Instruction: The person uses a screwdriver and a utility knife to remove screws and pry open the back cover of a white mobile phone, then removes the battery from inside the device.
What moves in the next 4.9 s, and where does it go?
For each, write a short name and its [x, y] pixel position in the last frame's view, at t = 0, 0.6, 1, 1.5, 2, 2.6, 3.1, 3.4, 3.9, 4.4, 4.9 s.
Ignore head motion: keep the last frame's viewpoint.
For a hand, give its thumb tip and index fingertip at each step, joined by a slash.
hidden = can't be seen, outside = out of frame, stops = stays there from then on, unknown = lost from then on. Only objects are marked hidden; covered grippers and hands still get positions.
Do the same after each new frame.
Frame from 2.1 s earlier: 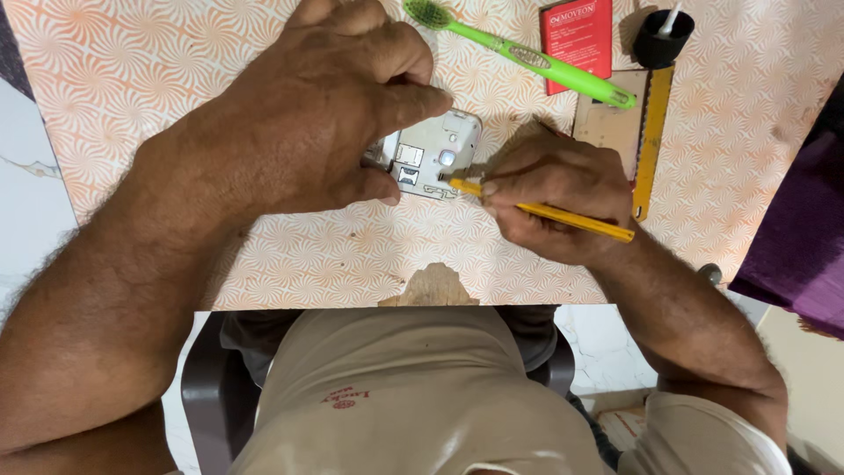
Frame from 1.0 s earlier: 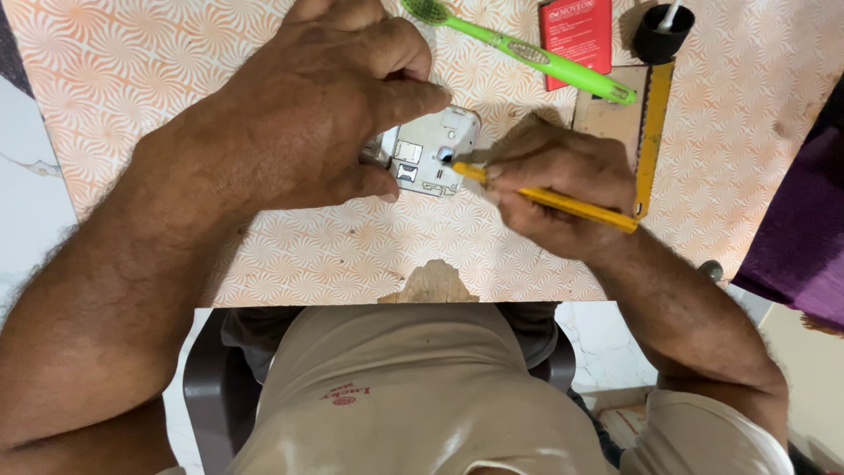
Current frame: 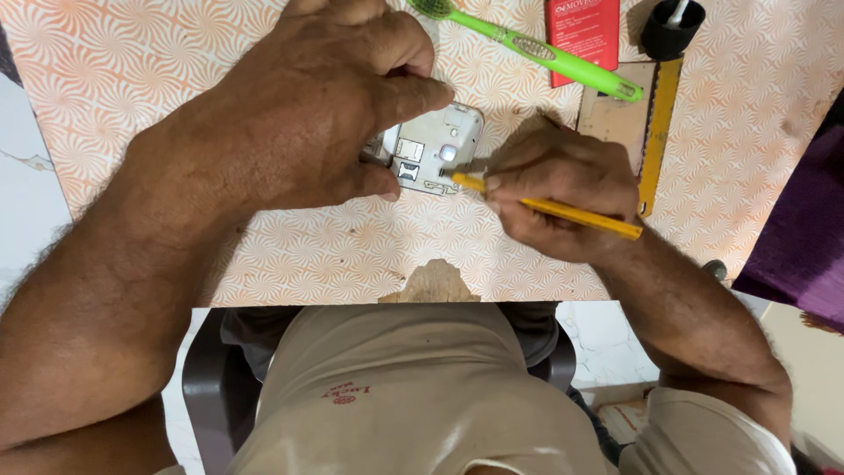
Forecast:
yellow utility knife: [546, 206] [551, 197] [550, 201] [548, 207] [549, 208] [549, 207] [552, 209] [551, 205] [550, 207] [566, 198] [563, 195]
right hand: [487, 193]/[497, 186] [489, 184]/[501, 175] [490, 189]/[503, 181] [485, 192]/[499, 185] [489, 193]/[504, 183] [488, 195]/[501, 185] [490, 194]/[504, 185] [491, 191]/[504, 186] [487, 195]/[500, 184] [507, 187]/[524, 168] [502, 191]/[517, 166]

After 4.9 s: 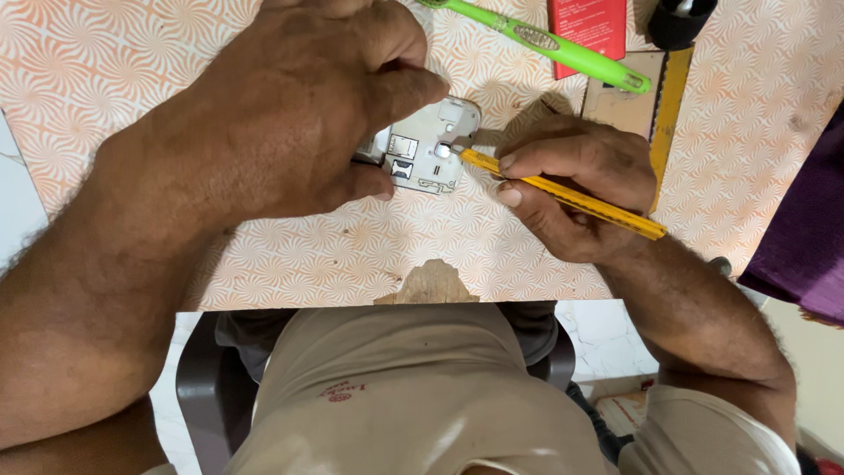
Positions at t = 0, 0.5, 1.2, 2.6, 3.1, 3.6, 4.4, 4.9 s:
white smartphone: [389, 136] [388, 133] [373, 127] [356, 151] [363, 113] [370, 75] [365, 70] [370, 42]
yellow utility knife: [559, 191] [560, 190] [561, 191] [515, 239] stops
left hand: [382, 195]/[437, 93] [382, 193]/[430, 89] [374, 190]/[419, 71] [396, 175]/[405, 103] unknown
right hand: [497, 188]/[513, 162] [499, 188]/[514, 159] [502, 189]/[516, 159] [620, 151]/[597, 159] unknown

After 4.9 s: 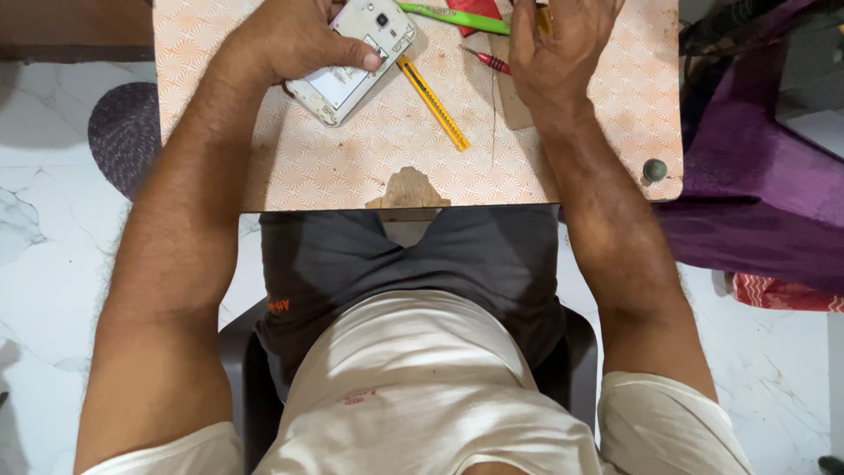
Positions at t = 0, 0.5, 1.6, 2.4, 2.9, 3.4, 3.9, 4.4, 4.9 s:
white smartphone: [352, 58] [358, 65] [410, 62] [431, 66] [433, 70] [433, 53] [435, 55] [449, 58] [451, 59]
left hand: [375, 68]/[379, 34] [382, 77]/[383, 38] [428, 82]/[417, 46] [447, 84]/[433, 52] [448, 88]/[432, 58] [388, 5]/[426, 22] [382, 52]/[417, 43] [426, 50]/[435, 27] [422, 62]/[432, 40]

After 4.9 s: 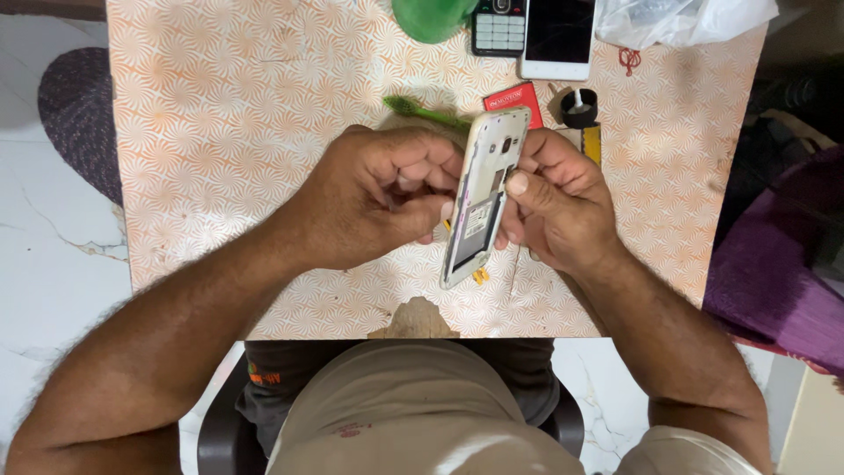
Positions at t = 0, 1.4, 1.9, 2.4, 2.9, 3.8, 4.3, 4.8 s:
white smartphone: [485, 195] [493, 164] [462, 192] [479, 171] [486, 197] [477, 187] [333, 150] [328, 141]
left hand: [449, 208]/[466, 181] [437, 206]/[467, 164] [402, 194]/[444, 160] [433, 205]/[454, 107] [453, 166]/[458, 134] [436, 141]/[459, 114] [308, 91]/[319, 92] [324, 91]/[336, 61]
right hand: [519, 178]/[500, 160] [534, 167]/[530, 142] [480, 243]/[518, 133] [463, 222]/[492, 132] [532, 220]/[436, 176] [517, 217]/[446, 173] [479, 204]/[493, 185] [507, 170]/[507, 163]

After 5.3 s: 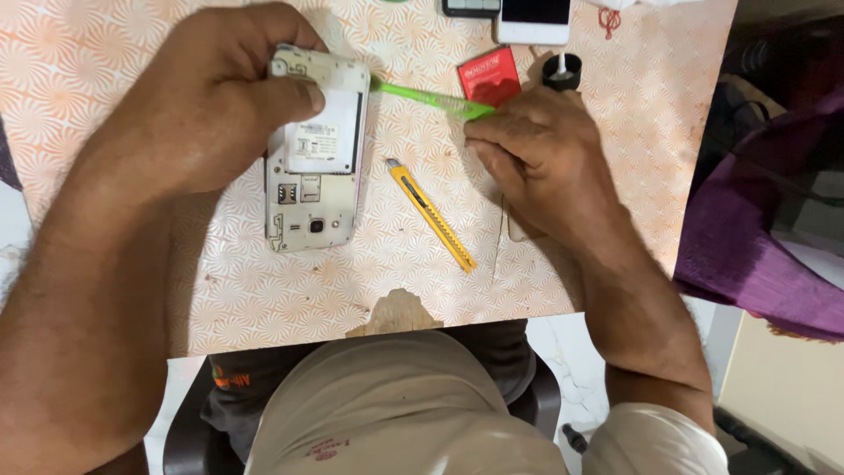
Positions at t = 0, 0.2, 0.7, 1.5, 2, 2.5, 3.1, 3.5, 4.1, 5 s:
white smartphone: [316, 149] [319, 146] [330, 153] [318, 164] [313, 163] [321, 163] [307, 154] [253, 138] [324, 192] [347, 207]
yellow utility knife: [430, 215] [430, 215] [430, 215] [430, 215] [430, 215] [430, 215] [430, 215] [432, 192] [465, 165] [463, 169]
yellow hacksaw blade: [573, 149] [573, 149] [587, 140] [604, 129] [589, 140] [623, 146] [623, 155] stops
red precision screwdriver: [500, 175] [500, 175] [500, 175] [500, 175] [500, 175] [500, 175] [486, 184] [478, 160] stops
left hand: [318, 94]/[333, 81] [318, 96]/[334, 81] [333, 107]/[344, 91] [323, 115]/[336, 96] [319, 115]/[329, 96] [326, 114]/[338, 102] [302, 84]/[306, 86] [301, 117]/[307, 113] [388, 199]/[382, 187] [360, 241]/[378, 187]
right hand: [469, 149]/[472, 132] [461, 144]/[461, 129] [499, 133]/[507, 121] [568, 183]/[577, 171] [588, 165]/[602, 156] [607, 164]/[614, 153] [495, 209]/[509, 216] [434, 219]/[448, 203] [467, 189]/[468, 171] [472, 191]/[476, 179]

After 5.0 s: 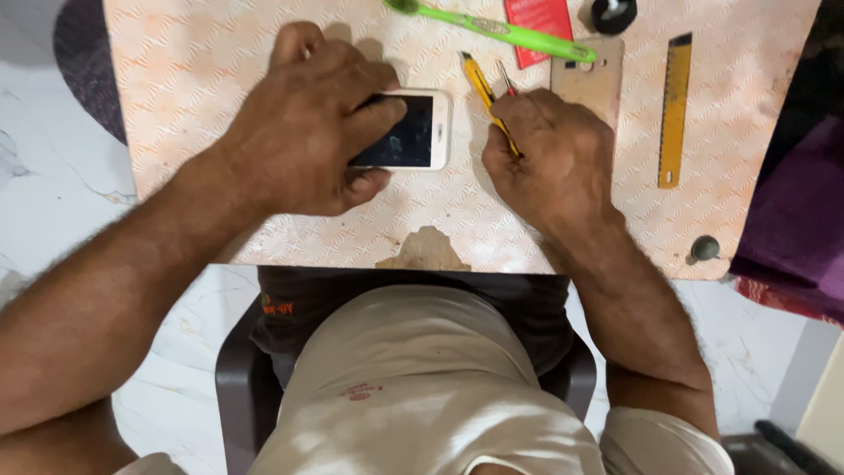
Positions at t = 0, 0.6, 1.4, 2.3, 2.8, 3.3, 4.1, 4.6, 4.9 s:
white smartphone: [367, 129] [373, 79] [365, 54] [381, 101] [390, 117] [353, 80] [346, 60] [242, 49] [260, 44]
red precision screwdriver: [513, 92] [533, 108] stops
left hand: [380, 169]/[396, 108] [355, 138]/[346, 64] [330, 47]/[381, 43] [379, 154]/[382, 61] [404, 176]/[418, 103] [373, 130]/[346, 38] [353, 130]/[345, 44] outside outside
right hand: [498, 126]/[500, 108] [456, 212]/[452, 201] [468, 227]/[478, 215] [545, 180]/[556, 176] [513, 180]/[523, 171] [518, 181]/[526, 173] [516, 183]/[521, 175] [385, 312]/[354, 200] [384, 252]/[375, 123]

